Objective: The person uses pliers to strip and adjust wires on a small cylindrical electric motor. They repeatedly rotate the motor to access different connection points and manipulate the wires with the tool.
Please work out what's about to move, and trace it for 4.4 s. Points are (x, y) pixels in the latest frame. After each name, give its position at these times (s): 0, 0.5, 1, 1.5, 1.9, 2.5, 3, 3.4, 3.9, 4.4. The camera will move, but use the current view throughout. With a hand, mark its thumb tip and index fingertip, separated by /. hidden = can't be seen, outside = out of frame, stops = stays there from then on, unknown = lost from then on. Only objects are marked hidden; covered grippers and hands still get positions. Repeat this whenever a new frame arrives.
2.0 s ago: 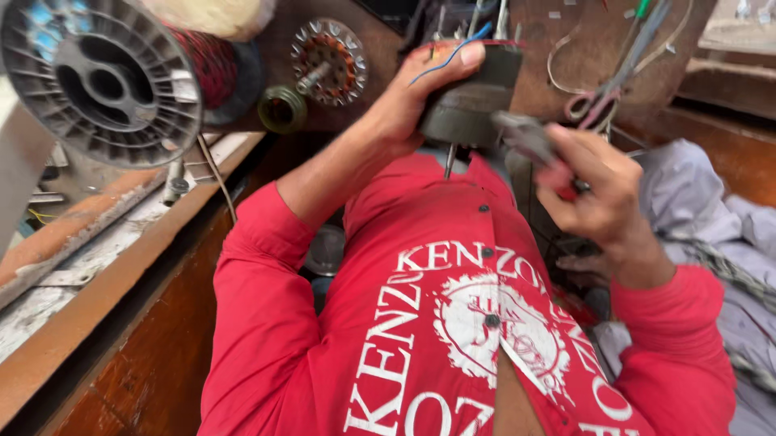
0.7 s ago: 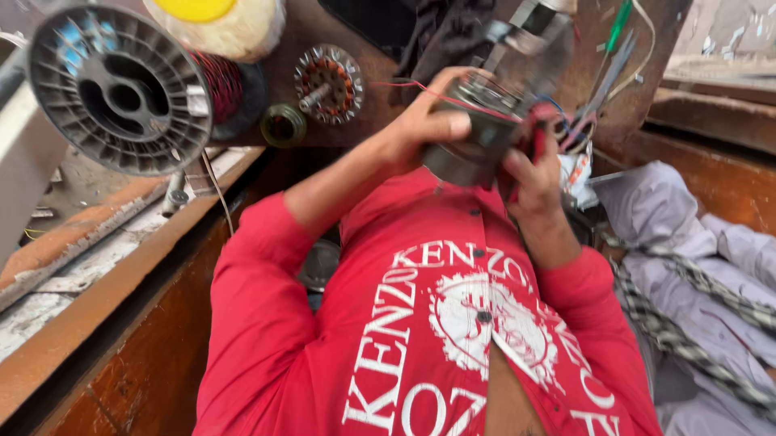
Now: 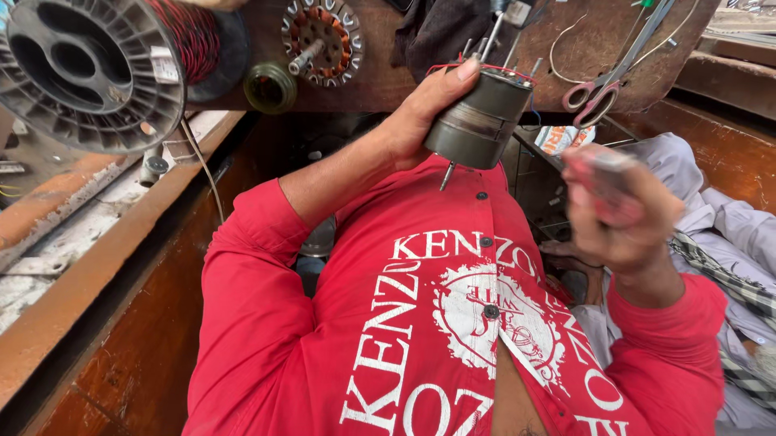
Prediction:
cylindrical electric motor with wires: (479, 116) (470, 117) (465, 93) (510, 13) (530, 24) (528, 47) (505, 141) (556, 118) (580, 151) (608, 182)
red-handled pliers: (603, 184) (576, 164) (562, 79) (543, 49) stops
left hand: (467, 63)/(513, 88) (472, 66)/(503, 87) (456, 42)/(484, 60) (466, 5)/outside (492, 48)/outside (517, 100)/outside (474, 216)/(617, 69) (554, 208)/(510, 74) (587, 198)/(591, 104) (623, 215)/(590, 157)
right hand: (560, 180)/(577, 137) (546, 161)/(550, 128) (543, 101)/(581, 59) (526, 98)/(557, 75) (539, 97)/(556, 88) (531, 118)/(538, 103) (487, 174)/(488, 198) (543, 168)/(550, 155) (572, 180)/(572, 172) (614, 202)/(618, 201)

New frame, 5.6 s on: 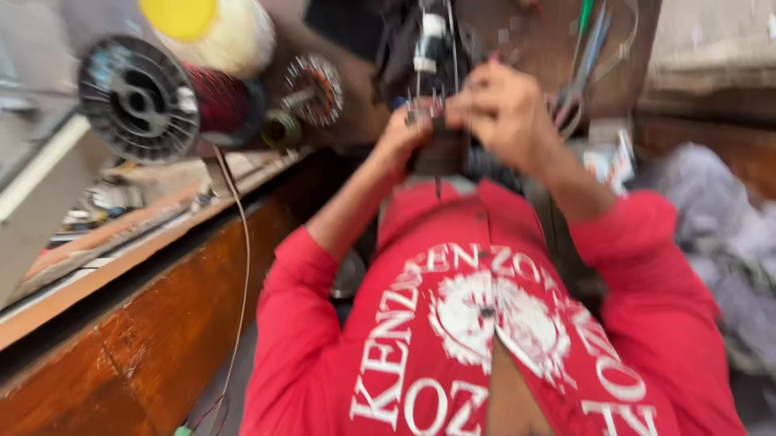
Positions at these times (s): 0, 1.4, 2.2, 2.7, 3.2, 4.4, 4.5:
cylindrical electric motor with wires: (439, 139) (375, 113) (403, 136) (394, 127) (383, 83) (411, 25) (421, 45)
red-handled pliers: hidden (484, 68) (535, 154) (465, 117) (487, 67) stops
left hand: (425, 124)/(446, 108) (322, 88)/(408, 75) (387, 111)/(422, 101) (375, 89)/(421, 105) (357, 62)/(390, 48) (387, 57)/outside (380, 98)/outside
right hand: (450, 116)/(450, 98) (473, 106)/(497, 41) (461, 157)/(458, 112) (470, 137)/(449, 98) (477, 87)/(489, 50) (440, 93)/(430, 103) (444, 112)/(436, 130)

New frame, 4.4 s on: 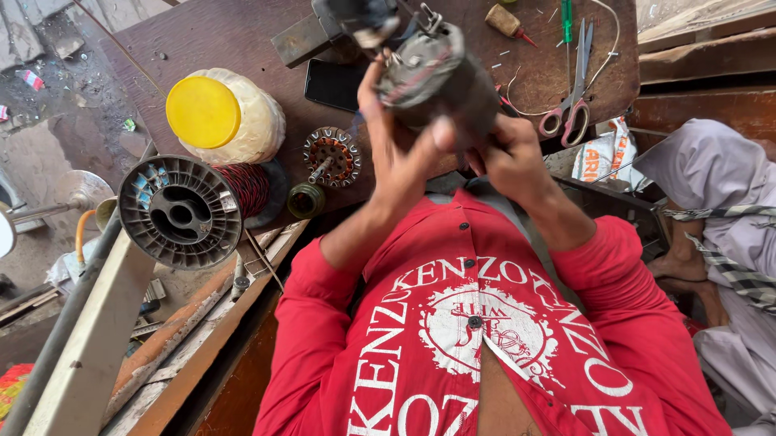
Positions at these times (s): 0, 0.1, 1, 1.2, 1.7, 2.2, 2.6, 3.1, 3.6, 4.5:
cylindrical electric motor with wires: (441, 87) (458, 104) (430, 132) (435, 154) (431, 171) (425, 172) (427, 173) (433, 177) (424, 159) (421, 98)
red-handled pliers: (503, 99) (503, 99) (503, 99) (503, 99) (503, 99) (487, 94) (507, 139) (469, 150) (496, 88) (487, 88)
left hand: (440, 127)/(386, 61) (446, 166)/(392, 68) (445, 128)/(412, 94) (452, 154)/(433, 111) (424, 163)/(433, 138) (390, 141)/(433, 143) (397, 134)/(437, 150) (409, 132)/(443, 145) (394, 122)/(433, 134) (364, 107)/(386, 58)
right hand: (474, 137)/(465, 148) (483, 154)/(479, 172) (481, 142)/(485, 123) (438, 155)/(427, 127) (550, 33)/(542, 31) (489, 140)/(503, 75) (516, 158)/(503, 122) (493, 168)/(453, 150) (499, 123)/(503, 74) (453, 134)/(454, 125)

